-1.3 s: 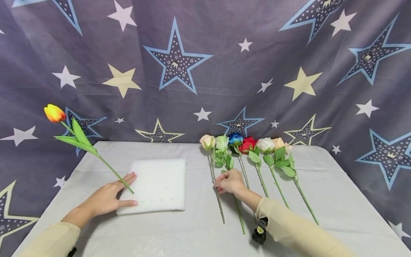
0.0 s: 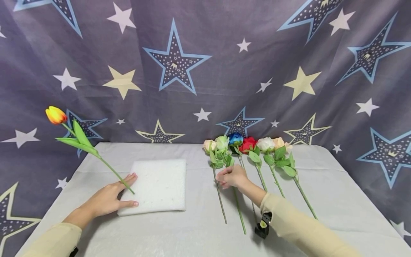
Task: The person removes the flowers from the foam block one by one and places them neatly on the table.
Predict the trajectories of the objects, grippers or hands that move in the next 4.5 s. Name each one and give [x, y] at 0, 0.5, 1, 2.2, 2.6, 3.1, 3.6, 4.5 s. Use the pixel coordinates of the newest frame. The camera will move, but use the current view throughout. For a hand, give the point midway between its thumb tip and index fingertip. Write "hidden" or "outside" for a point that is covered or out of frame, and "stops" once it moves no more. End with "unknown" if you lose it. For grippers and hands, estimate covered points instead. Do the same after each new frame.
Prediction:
yellow-orange tulip: [91, 148] [91, 148] [91, 148] [98, 150] [109, 155] [123, 159] [138, 162] [160, 165]
right hand: [212, 177] [186, 170] [152, 163] [109, 174] [117, 176] [125, 177] [133, 178] [144, 178]

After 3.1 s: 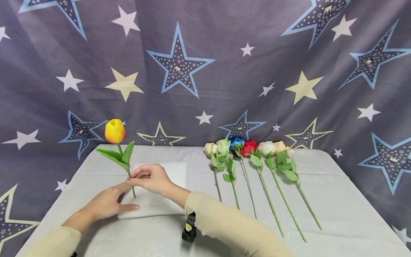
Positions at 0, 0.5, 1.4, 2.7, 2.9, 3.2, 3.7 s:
yellow-orange tulip: [125, 161] [140, 164] [162, 168] [192, 158] [198, 168] [200, 175] [205, 184]
right hand: [127, 179] [134, 180] [146, 181] [181, 173] [189, 180] [195, 187] [200, 189]

